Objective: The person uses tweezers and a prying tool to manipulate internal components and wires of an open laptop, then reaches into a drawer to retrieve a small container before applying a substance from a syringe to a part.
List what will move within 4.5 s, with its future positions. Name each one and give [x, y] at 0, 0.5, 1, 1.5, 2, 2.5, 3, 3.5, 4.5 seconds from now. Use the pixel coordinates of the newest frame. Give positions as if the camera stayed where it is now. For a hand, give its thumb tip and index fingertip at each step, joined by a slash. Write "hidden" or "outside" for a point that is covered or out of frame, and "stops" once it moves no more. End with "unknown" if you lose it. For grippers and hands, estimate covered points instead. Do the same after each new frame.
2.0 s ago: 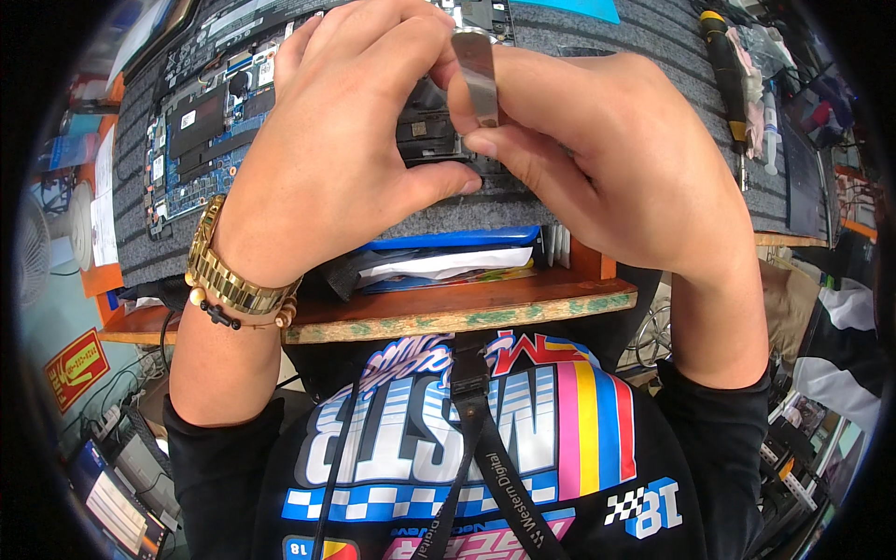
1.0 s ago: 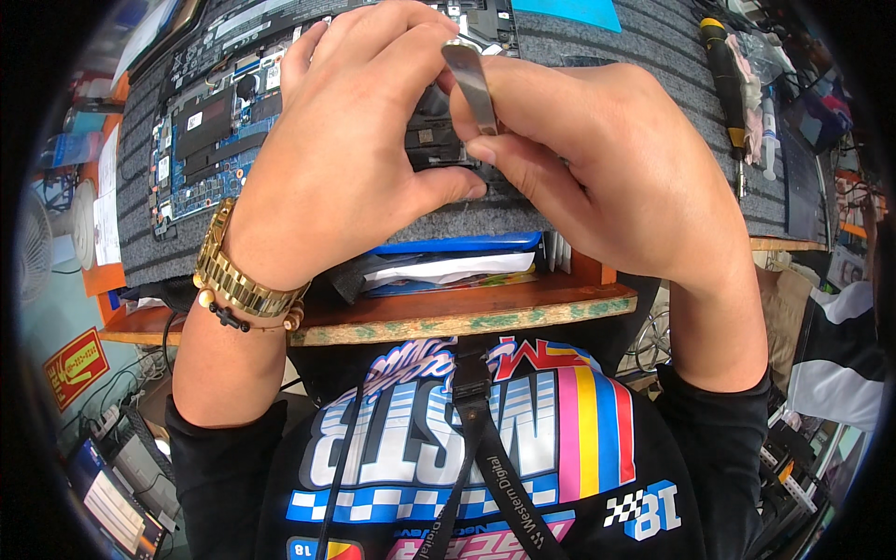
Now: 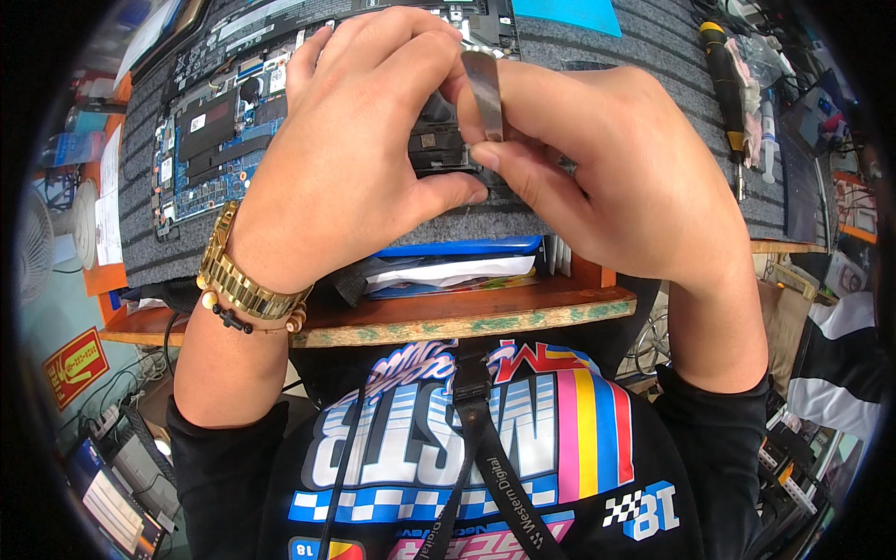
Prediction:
metal tweezers: [486, 101] [486, 110] [498, 100] [652, 136] [629, 166] [616, 171] [613, 178] [613, 175] [675, 154]
right hand: [496, 145]/[485, 125] [494, 148]/[487, 137] [504, 148]/[491, 129] [618, 140]/[615, 110] [576, 173]/[576, 151] [563, 180]/[569, 153] [566, 187]/[570, 167] [566, 187]/[569, 167] [676, 158]/[672, 139]

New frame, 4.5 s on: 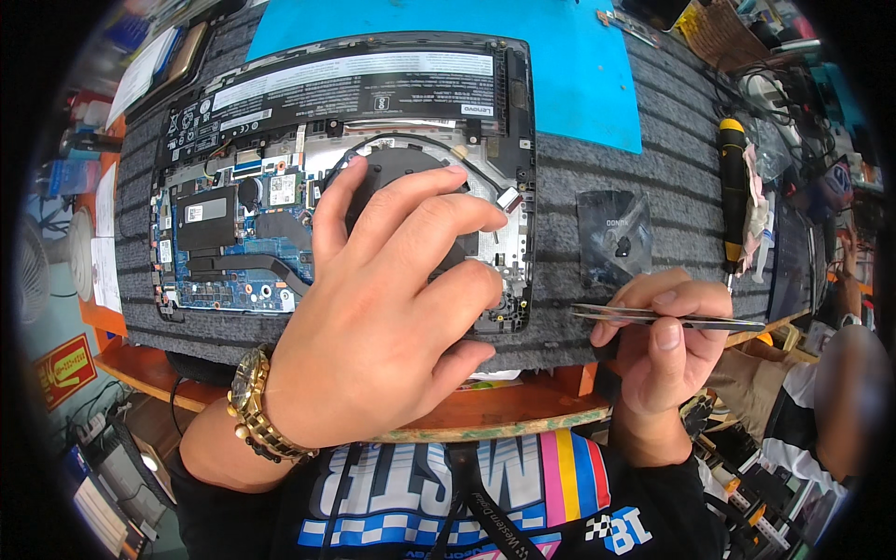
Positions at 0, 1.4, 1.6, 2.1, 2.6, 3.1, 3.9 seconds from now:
metal tweezers: [665, 319] [684, 271] [682, 248] [624, 202] [629, 206] [724, 318] [663, 311]
open laptop with exposed motherboard: [322, 171] [322, 171] [322, 171] [320, 158] [300, 154] [252, 164] [290, 142]
left hand: [458, 351]/[467, 315] [165, 87]/[156, 85] [164, 109]/[153, 122] [184, 106]/[174, 117] [144, 114]/[165, 96] unknown
right hand: [664, 328]/[667, 298] [673, 254]/[686, 240] [675, 232]/[681, 219] [587, 173]/[591, 157] [641, 201]/[640, 183] [709, 310]/[731, 296] [658, 313]/[671, 309]

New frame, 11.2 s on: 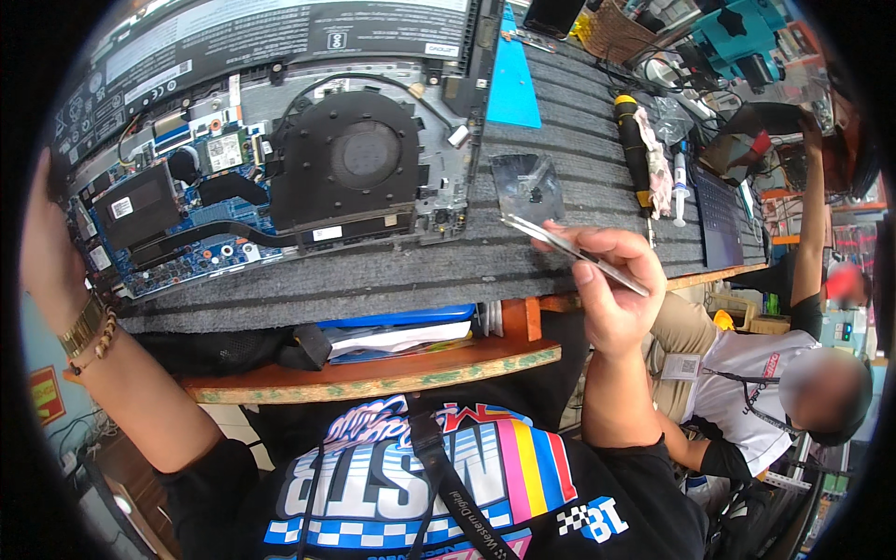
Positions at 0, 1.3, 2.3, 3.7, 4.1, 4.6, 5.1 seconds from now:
metal tweezers: [574, 253] [522, 259] [521, 257] [579, 246] [583, 242] [597, 234] [620, 239]
open laptop with exposed motherboard: [273, 133] [273, 139] [276, 137] [264, 132] [266, 134] [282, 153] [279, 192]
right hand: [573, 269]/[582, 239] [519, 267]/[520, 246] [518, 263]/[521, 238] [575, 253]/[583, 231] [582, 250]/[584, 234] [595, 241]/[600, 222] [608, 234]/[613, 214]

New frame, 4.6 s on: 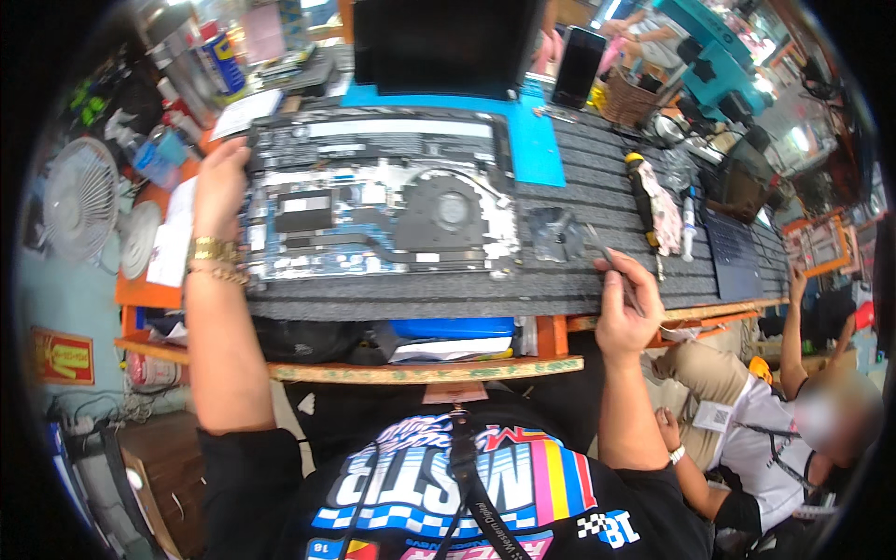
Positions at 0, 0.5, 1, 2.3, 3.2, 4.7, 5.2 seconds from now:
metal tweezers: [613, 269] [633, 275] [643, 268] [682, 259] [697, 283] [693, 279] [623, 133]
open laptop with exposed motherboard: [381, 193] [385, 218] [372, 208] stops
left hand: [243, 150]/[250, 140] [269, 178]/[274, 173] [251, 169]/[251, 168] [648, 217]/[646, 228] [646, 217]/[640, 235] [468, 219]/[489, 219] [448, 218]/[464, 211]
right hand: [612, 275]/[615, 259] [624, 270]/[627, 253] [634, 270]/[639, 255] [669, 255]/[683, 246] [684, 265]/[691, 255] [692, 259]/[697, 252] [598, 126]/[599, 120]

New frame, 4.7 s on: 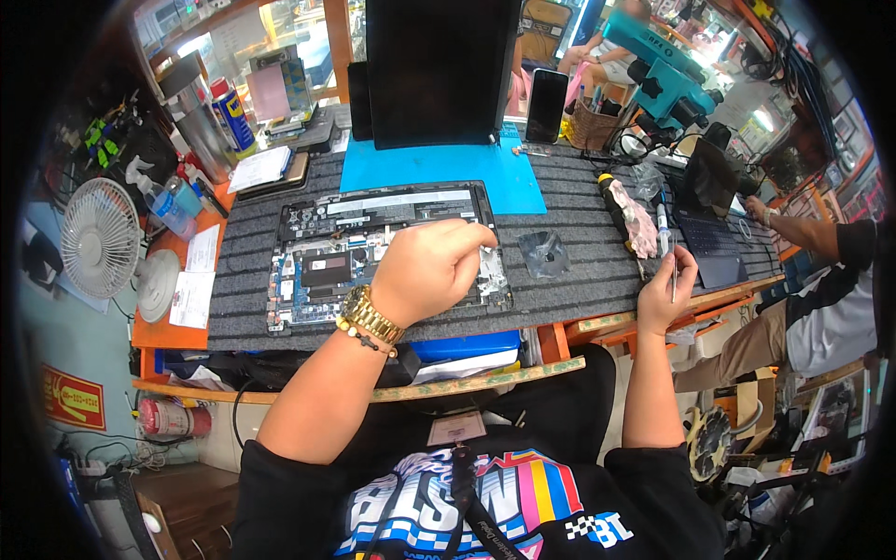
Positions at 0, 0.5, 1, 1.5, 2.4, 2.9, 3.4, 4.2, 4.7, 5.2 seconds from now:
metal tweezers: [673, 273] [590, 156] [585, 168] [580, 164] [597, 158] [585, 185] [570, 220] [572, 239] stops
orange wooden drawer: [392, 370] [392, 370] [392, 370] [392, 370] [392, 370] [392, 370] [301, 390] [324, 412] [325, 419] [322, 411]
left hand: [471, 248]/[487, 246] [454, 249]/[467, 242] [451, 253]/[463, 247] [450, 256]/[462, 250] [462, 260]/[451, 262] [482, 304]/[448, 306] [422, 402]/[396, 397] [310, 390]/[298, 393] [320, 358]/[291, 347] [301, 396]/[250, 349]
right hand: [671, 256]/[674, 249] [570, 155]/[570, 149] [568, 166]/[564, 159] [566, 165]/[562, 156] [575, 156]/[568, 160] [572, 176]/[583, 198] [579, 245]/[593, 250] [488, 445]/[502, 425] stops

